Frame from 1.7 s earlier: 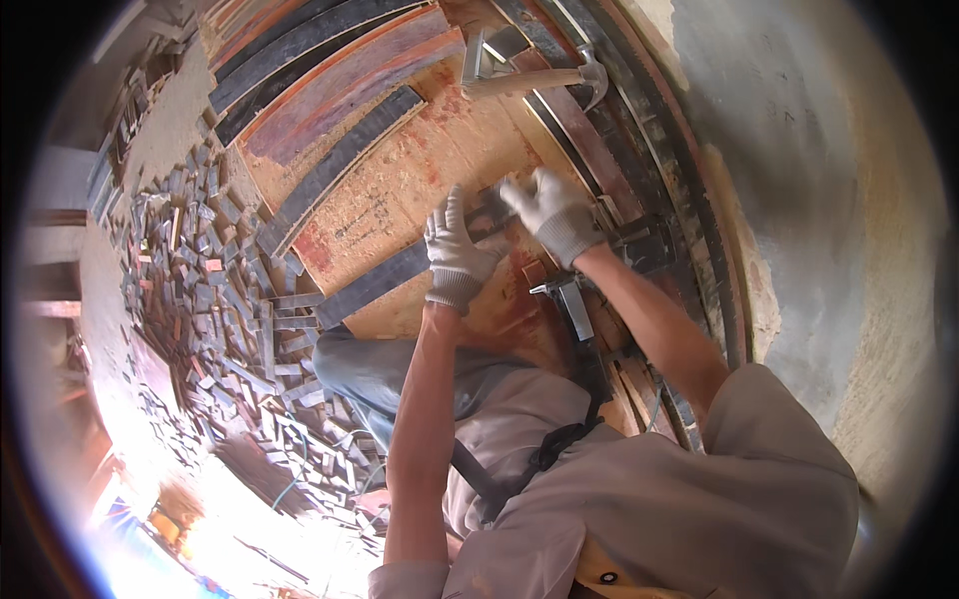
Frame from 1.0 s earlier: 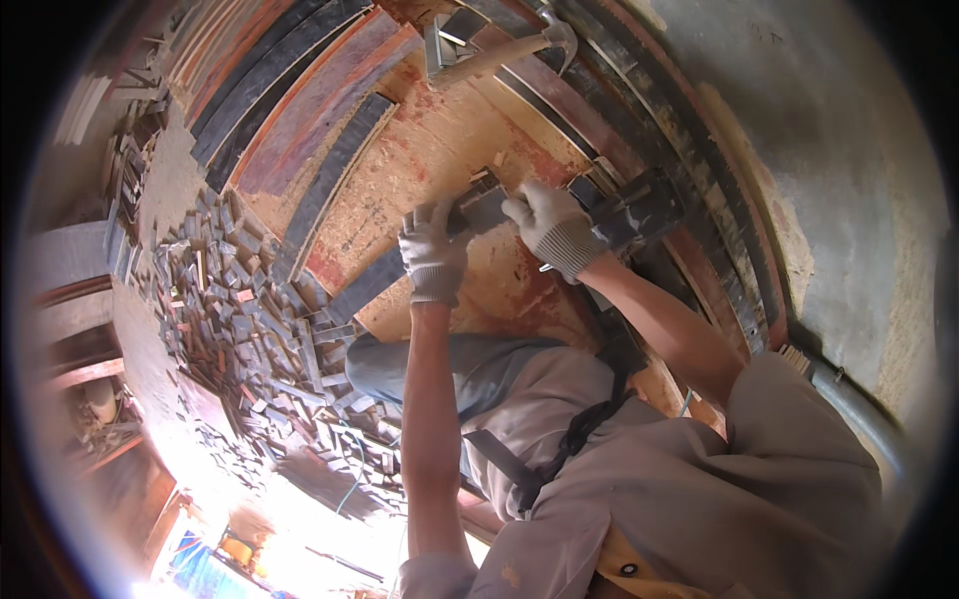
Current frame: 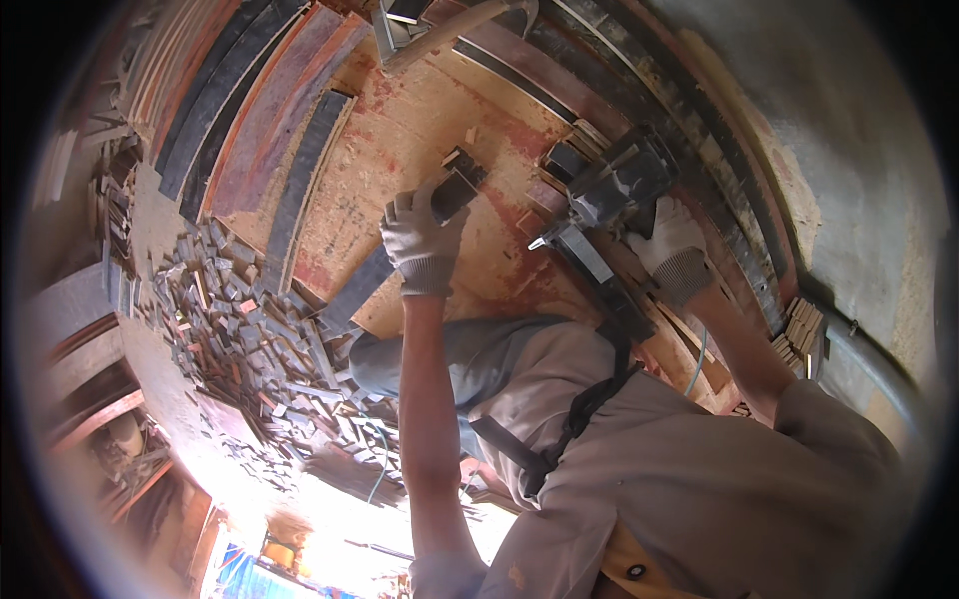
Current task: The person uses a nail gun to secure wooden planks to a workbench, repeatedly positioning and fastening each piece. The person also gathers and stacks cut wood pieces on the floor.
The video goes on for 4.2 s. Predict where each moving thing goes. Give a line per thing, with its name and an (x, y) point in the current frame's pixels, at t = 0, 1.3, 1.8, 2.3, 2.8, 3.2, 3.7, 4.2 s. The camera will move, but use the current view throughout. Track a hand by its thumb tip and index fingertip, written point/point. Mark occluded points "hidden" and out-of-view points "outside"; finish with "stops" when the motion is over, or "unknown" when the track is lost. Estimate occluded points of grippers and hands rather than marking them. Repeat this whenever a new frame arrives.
black pneumatic nail gun: (617, 192) (558, 206) (552, 203) (553, 196) (606, 235) (593, 270) (583, 316) (574, 321)
long dark plywood strip: (378, 267) (385, 264) (385, 264) (385, 265) (293, 353) hidden hidden hidden
long dark plywood strip: (300, 183) (300, 183) (300, 183) (300, 183) (300, 183) (300, 180) (397, 236) (429, 209)
small dark wood block: (453, 195) (460, 190) (462, 188) (460, 187) (293, 260) hidden hidden hidden
left hand: (460, 213)/(432, 180) (467, 203)/(440, 181) (467, 203)/(443, 178) (474, 200)/(442, 178) (319, 264)/(274, 266) (326, 204)/(279, 188) (409, 253)/(375, 230) (420, 57)/(377, 41)
right hand: (632, 236)/(662, 200) (549, 266)/(563, 282) (549, 263)/(564, 283) (548, 254)/(563, 273) (603, 295)/(617, 274) (602, 325)/(611, 280) (598, 349)/(597, 304) (599, 353)/(595, 309)

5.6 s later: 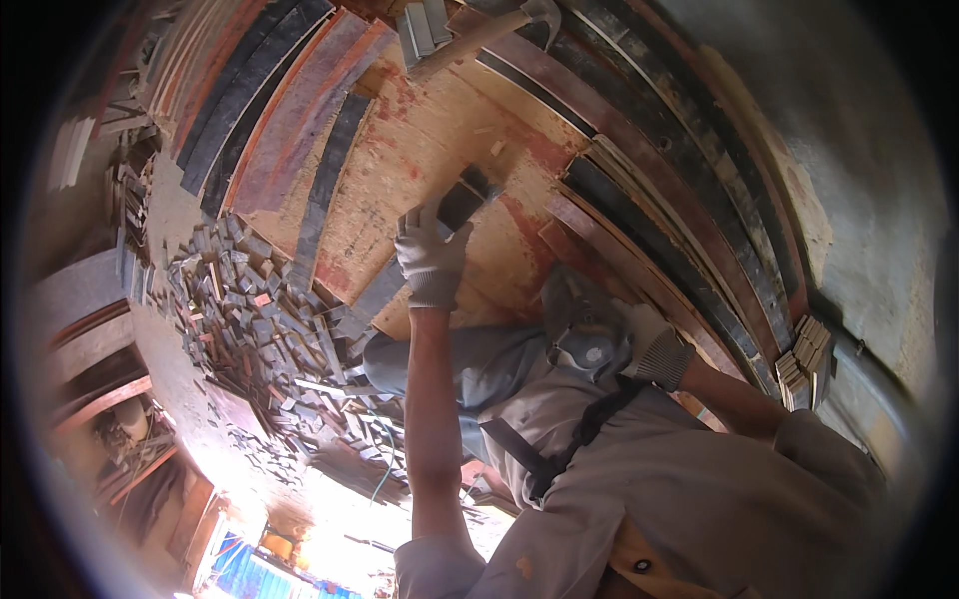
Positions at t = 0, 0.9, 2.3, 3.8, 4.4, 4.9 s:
black pneumatic nail gun: (584, 329) (585, 333) (568, 209) (600, 305) (596, 316) (597, 320)
long dark plywood strip: (325, 183) (325, 183) (325, 183) (402, 256) (398, 272) (391, 279)
small dark wood block: (458, 205) (468, 200) (481, 193) hidden hidden hidden
small square dark wood piece: (479, 181) (479, 181) (479, 181) (479, 181) (471, 204) (466, 208)
left hand: (467, 228)/(437, 199) (476, 226)/(453, 186) (490, 207)/(466, 183) (476, 208)/(469, 171) (485, 223)/(454, 189) (470, 221)/(446, 211)
right hand: (604, 355)/(604, 316) (605, 356)/(604, 313) (558, 266)/(584, 293) (605, 341)/(614, 318) (602, 349)/(608, 320) (601, 355)/(604, 317)

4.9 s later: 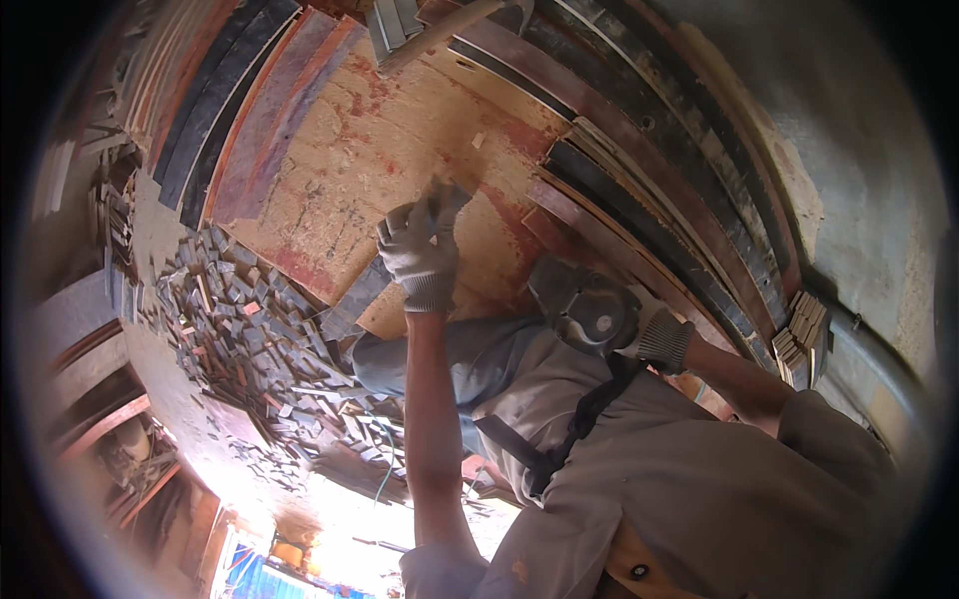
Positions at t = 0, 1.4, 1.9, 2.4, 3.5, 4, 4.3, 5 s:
black pneumatic nail gun: (587, 307) (586, 309) (577, 247) (549, 200) (632, 166) (613, 161) (608, 153) (551, 214)
small square dark wood piece: (447, 201) (446, 202) (449, 200) (458, 196) (395, 175) hidden hidden hidden
left hand: (452, 213)/(426, 205) (453, 227)/(426, 194) (454, 224)/(430, 197) (458, 219)/(438, 195) (388, 255)/(353, 247) (372, 390)/(349, 403) (411, 381)/(396, 393) (447, 379)/(437, 379)
right hand: (594, 344)/(595, 304) (590, 341)/(593, 302) (573, 300)/(572, 274) (540, 262)/(553, 272) (638, 209)/(652, 193) (641, 186)/(653, 129) (641, 178)/(658, 127) (369, 218)/(360, 186)

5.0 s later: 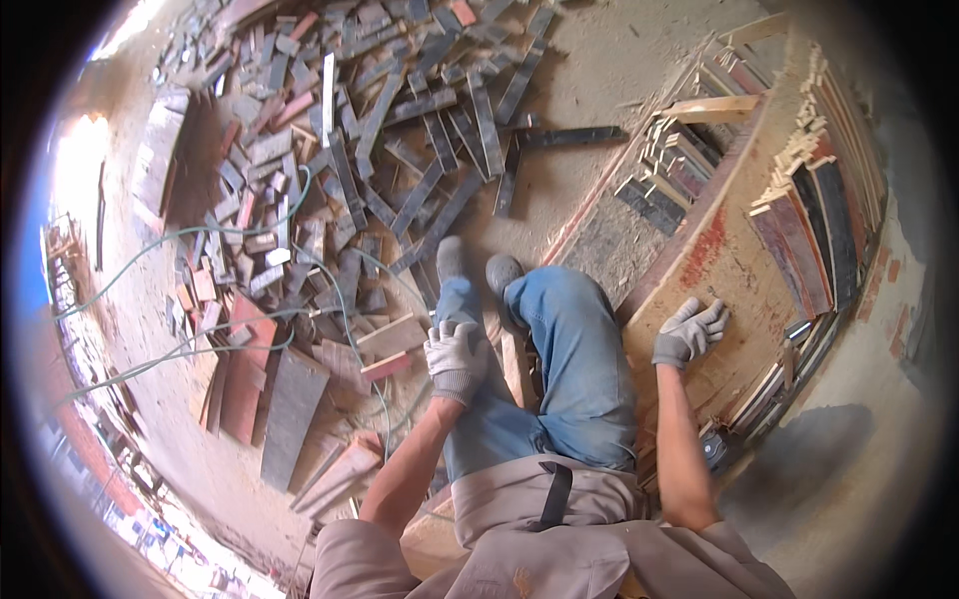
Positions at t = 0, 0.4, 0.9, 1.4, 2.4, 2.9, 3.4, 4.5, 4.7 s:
bundle of dark plywood strips: hidden hidden (485, 119) (485, 119) (548, 125) (498, 137) (438, 121) (548, 248) (570, 298)
few dark plywood strips: hidden hidden hidden (409, 190) (384, 202) (411, 92) (381, 122) (549, 236) (575, 290)
left hand: (482, 345)/(472, 327) (444, 360)/(437, 345) (378, 306)/(374, 295) (387, 229)/(367, 214) (347, 236)/(342, 220) (396, 135)/(381, 113) (387, 141)/(377, 143) (514, 263)/(538, 240) (549, 305)/(574, 284)
right hand: (695, 295)/(724, 297) (689, 303)/(717, 305) (699, 304)/(722, 302) (486, 173)/(523, 154) (530, 162)/(537, 162) (484, 184)/(502, 174) (437, 164)/(457, 153) (489, 268)/(494, 258) (528, 290)/(537, 285)

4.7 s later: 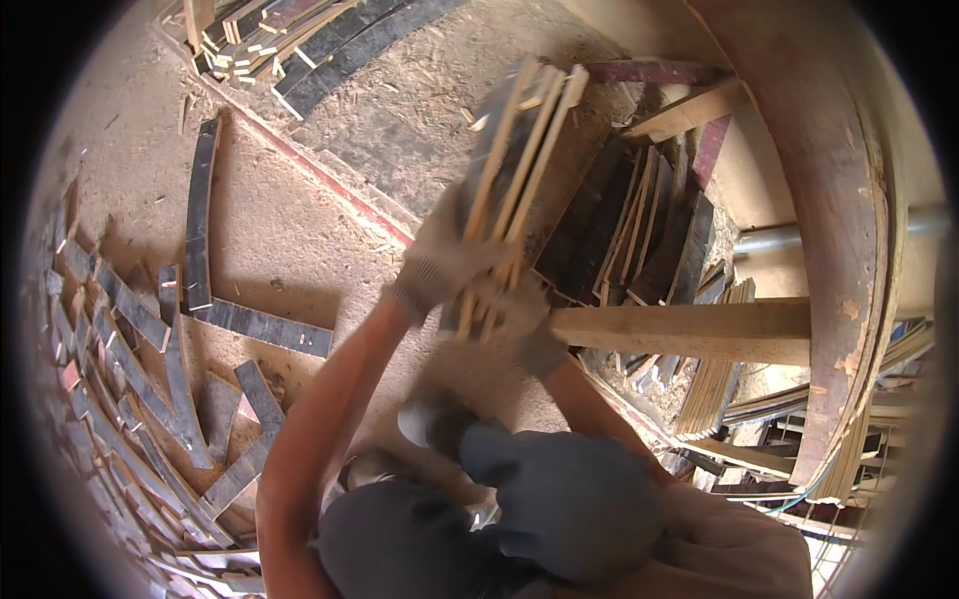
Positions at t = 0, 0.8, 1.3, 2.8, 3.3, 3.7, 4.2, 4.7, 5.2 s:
bundle of dark plywood strips: (509, 195) hidden hidden hidden hidden (523, 154) stops
bundle of dark plywood strips: (288, 434) (288, 434) (310, 450) (354, 493) (373, 488) (297, 362) (286, 259) (326, 292) (470, 158)
few dark plywood strips: hidden hidden hidden (274, 572) outside (188, 562) (202, 337) (276, 330) (440, 156)
left hand: (515, 248)/(470, 196) (357, 561)/(350, 559) (434, 499)/(430, 513) (286, 552)/(296, 557) outside (183, 568)/(168, 545) (275, 361)/(242, 311) (340, 352)/(323, 335) (486, 96)/(430, 92)
right hand: (483, 292)/(469, 271) (289, 378)/(273, 377) (292, 422)/(287, 426) (355, 486)/(350, 484) (371, 397)/(343, 400) (409, 340)/(392, 353) (385, 376)/(350, 336) (350, 359)/(345, 285) (457, 124)/(469, 124)

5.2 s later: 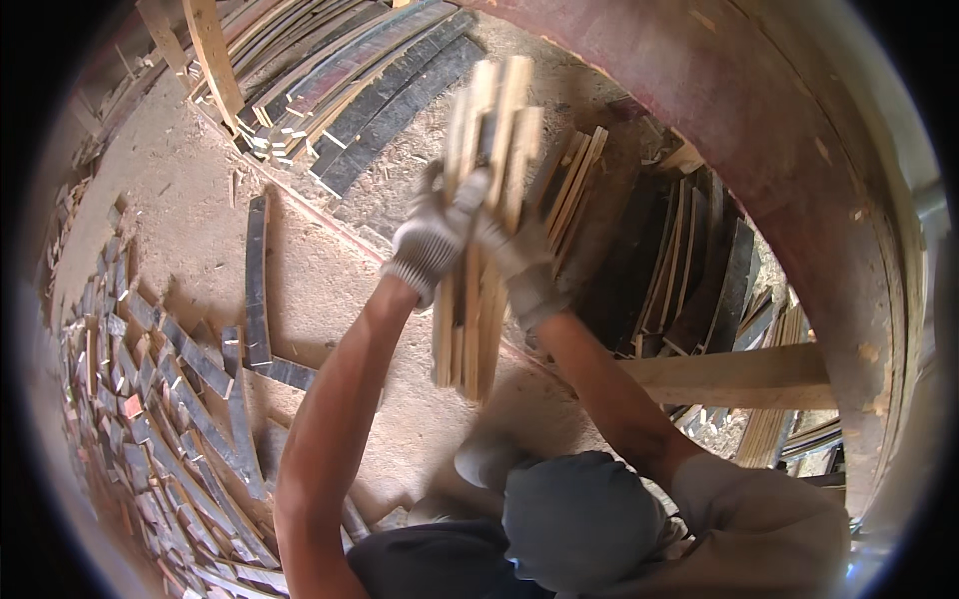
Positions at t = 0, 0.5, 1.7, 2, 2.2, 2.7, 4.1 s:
bundle of dark plywood strips: (487, 232) (565, 245) (542, 206) stops
few dark plywood strips: (458, 232) (512, 201) hidden hidden hidden hidden hidden
bundle of dark plywood strips: (256, 277) (256, 277) (256, 277) (262, 275) (269, 267) (281, 374) (345, 374)
few dark plywood strips: (244, 418) (244, 418) (244, 418) (244, 403) (257, 394) (208, 427) (316, 399)
left hand: (488, 168)/(442, 165) (530, 214)/(506, 191) (323, 371)/(302, 341) (277, 447)/(229, 442) (280, 431)/(249, 429) (246, 440)/(223, 453) (334, 418)/(325, 402)
right hand: (465, 201)/(488, 191) (565, 229)/(607, 241) (471, 271)/(477, 246) (260, 325)/(282, 264) (259, 318)/(274, 255) (336, 395)/(304, 343) (379, 428)/(375, 416)

